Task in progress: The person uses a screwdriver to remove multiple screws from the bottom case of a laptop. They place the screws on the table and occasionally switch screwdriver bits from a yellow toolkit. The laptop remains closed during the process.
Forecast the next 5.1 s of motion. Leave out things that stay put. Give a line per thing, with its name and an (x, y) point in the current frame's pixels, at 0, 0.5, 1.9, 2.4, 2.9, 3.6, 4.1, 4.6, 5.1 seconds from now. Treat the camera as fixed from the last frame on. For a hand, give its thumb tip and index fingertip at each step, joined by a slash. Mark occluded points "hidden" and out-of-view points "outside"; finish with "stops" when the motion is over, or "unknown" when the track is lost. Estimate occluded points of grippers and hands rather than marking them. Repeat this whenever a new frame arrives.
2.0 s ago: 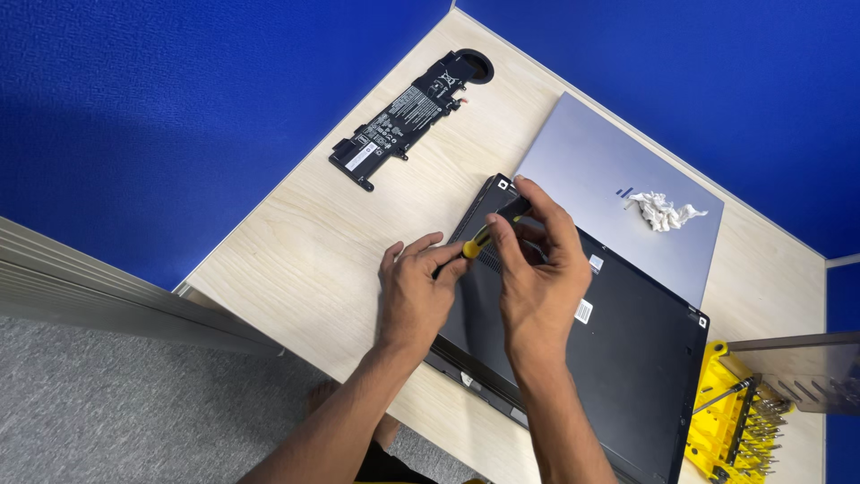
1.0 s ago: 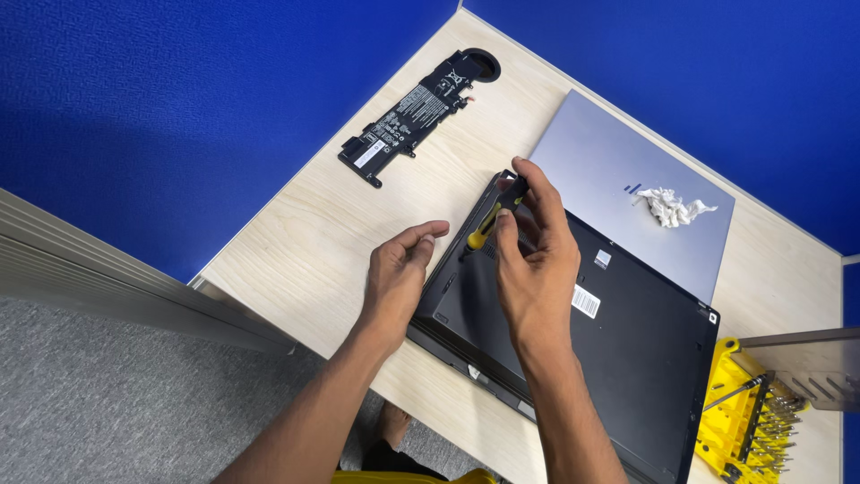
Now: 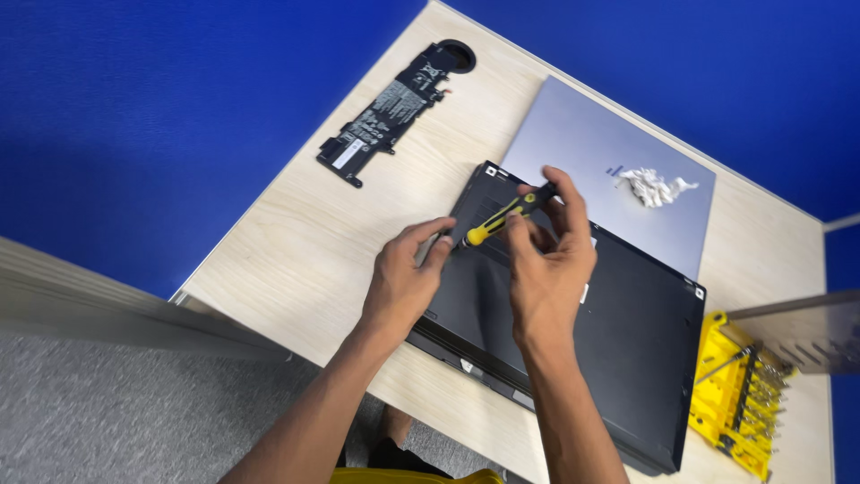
yellow and black screwdriver: (505, 218) (648, 330) (783, 412) (767, 395) (765, 396) (745, 381) (750, 398) stops
left hand: (447, 239)/(453, 219) (579, 305)/(580, 297) (674, 390)/(683, 376) (667, 382)/(670, 369) (667, 381)/(671, 369) (698, 402)/(704, 375) (695, 416)/(688, 392) (695, 406)/(686, 385) (690, 410)/(676, 382)
right hand: (511, 216)/(544, 166) (672, 342)/(725, 341) (775, 419)/(790, 396) (754, 399)/(768, 377) (749, 403)/(766, 383) (730, 399)/(750, 376) (767, 402)/(810, 383) (766, 403)/(821, 376) (768, 399)/(822, 373)

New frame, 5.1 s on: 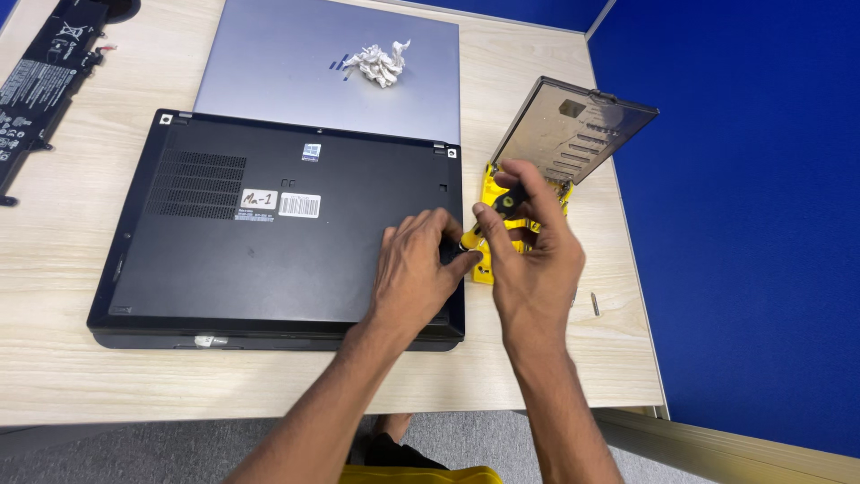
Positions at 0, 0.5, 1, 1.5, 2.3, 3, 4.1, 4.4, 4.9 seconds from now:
left hand: (473, 262)/(454, 242) (470, 257)/(453, 247) (473, 260)/(457, 239) (471, 261)/(459, 239) (470, 259)/(473, 231) (471, 256)/(467, 236) stops
right hand: (478, 213)/(504, 164) (472, 212)/(498, 169) (475, 212)/(505, 166) (474, 207)/(497, 167) (490, 219)/(498, 174) (470, 213)/(489, 174) (483, 212)/(486, 174) (483, 205)/(495, 178) (491, 211)/(487, 168)

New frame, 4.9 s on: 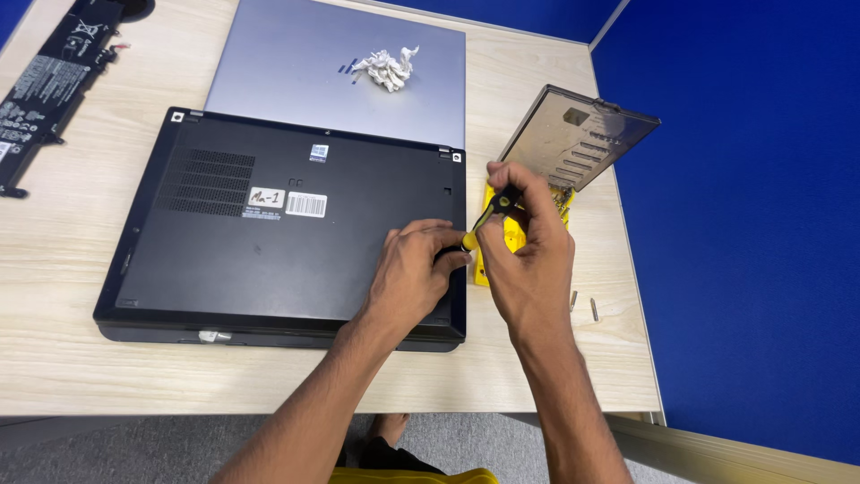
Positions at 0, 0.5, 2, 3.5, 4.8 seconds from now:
left hand: (464, 258)/(462, 242) (466, 266)/(448, 255) (469, 263)/(451, 253) (463, 266)/(449, 255) (457, 262)/(460, 247)
right hand: (493, 216)/(491, 174) (482, 217)/(478, 186) (473, 209)/(482, 185) (481, 221)/(483, 199) (500, 224)/(499, 199)

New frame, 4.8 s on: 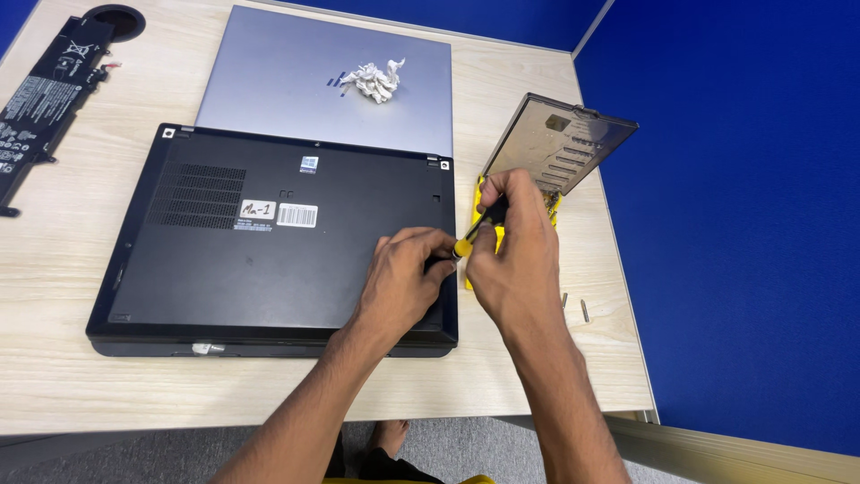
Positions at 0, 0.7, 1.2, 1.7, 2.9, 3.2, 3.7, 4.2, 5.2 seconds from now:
yellow and black screwdriver: (481, 225) (481, 220) (487, 219) (488, 220) (483, 216) (487, 217) (505, 215) (499, 222) (530, 218)
tiny black screw: hidden hidden hidden hidden hidden hidden (444, 263) (449, 258) (461, 248)
left hand: (451, 268)/(453, 252) (456, 267)/(445, 261) (454, 267)/(456, 247) (453, 272)/(452, 254) (451, 265)/(449, 246) (450, 260)/(452, 240) (411, 243)/(427, 230) (444, 274)/(444, 260) (457, 264)/(447, 227)
right hand: (491, 229)/(489, 205) (471, 221)/(496, 167) (493, 219)/(527, 152) (491, 228)/(511, 161) (465, 220)/(501, 169) (479, 217)/(504, 169) (505, 215)/(537, 165) (495, 223)/(525, 172) (536, 218)/(573, 175)

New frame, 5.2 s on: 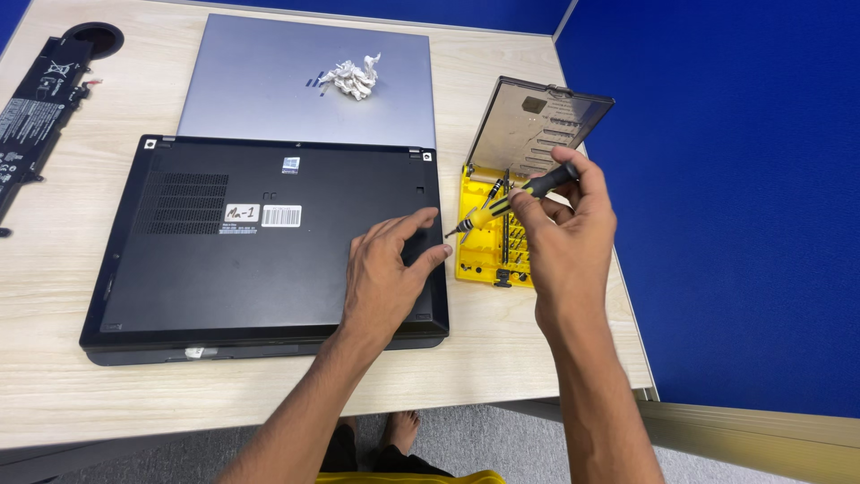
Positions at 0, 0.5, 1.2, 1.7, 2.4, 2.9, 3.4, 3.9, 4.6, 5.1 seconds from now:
yellow and black screwdriver: (511, 200) (524, 198) (589, 227) (618, 272) (625, 294) (595, 236) (524, 177) (490, 218) (386, 306) (280, 275)
black laptop with stickers: (278, 233) (278, 233) (278, 233) (278, 233) (278, 233) (278, 233) (278, 233) (278, 233) (278, 233) (261, 226)
tiny black screw: (446, 235) (448, 218) hidden hidden (517, 318) stops
left hand: (444, 252)/(433, 217) (445, 228)/(447, 219) (499, 263)/(501, 249) (524, 321)/(524, 310) (520, 324)/(518, 306) (511, 267)/(507, 260) (396, 199)/(405, 189) (389, 202)/(401, 192) (178, 294)/(199, 272) (127, 328)/(100, 291)
right hand: (517, 199)/(551, 153) (543, 192)/(574, 162) (606, 222)/(644, 192) (627, 272)/(663, 243) (635, 292)/(675, 266) (613, 229)/(654, 193) (530, 176)/(566, 128) (498, 211)/(561, 165) (400, 293)/(453, 252) (287, 260)/(333, 214)

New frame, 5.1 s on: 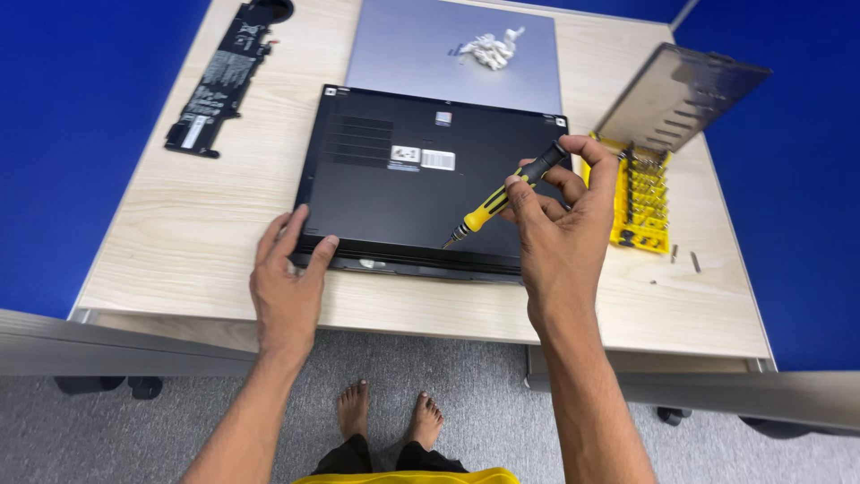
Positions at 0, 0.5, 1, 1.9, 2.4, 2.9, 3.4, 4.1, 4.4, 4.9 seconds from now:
yellow and black screwdriver: (504, 196) (437, 175) (408, 162) (610, 123) (630, 101) (588, 76) (414, 48) (334, 47) (333, 47) (316, 46)
black laptop with stickers: (437, 172) (417, 181) (423, 190) (422, 198) (435, 188) (445, 172) (408, 164) (392, 144) stops
dark gray laptop with long vent grille: (427, 272) (402, 276) (403, 282) (344, 1) stops
left hand: (330, 248)/(304, 218) (310, 204)/(291, 191) (329, 225)/(298, 209) (531, 164)/(499, 112) (551, 170)/(510, 115) (494, 135)/(484, 113) (331, 138)/(309, 119) (339, 141)/(326, 122) stops
right hand: (517, 182)/(563, 143) (447, 163)/(489, 124) (416, 148)/(458, 108) (624, 110)/(671, 75) (640, 90)/(686, 58) (601, 63)/(641, 30) (418, 32)/outside (336, 46)/(351, 7) (334, 50)/(347, 8) (320, 52)/(325, 16)

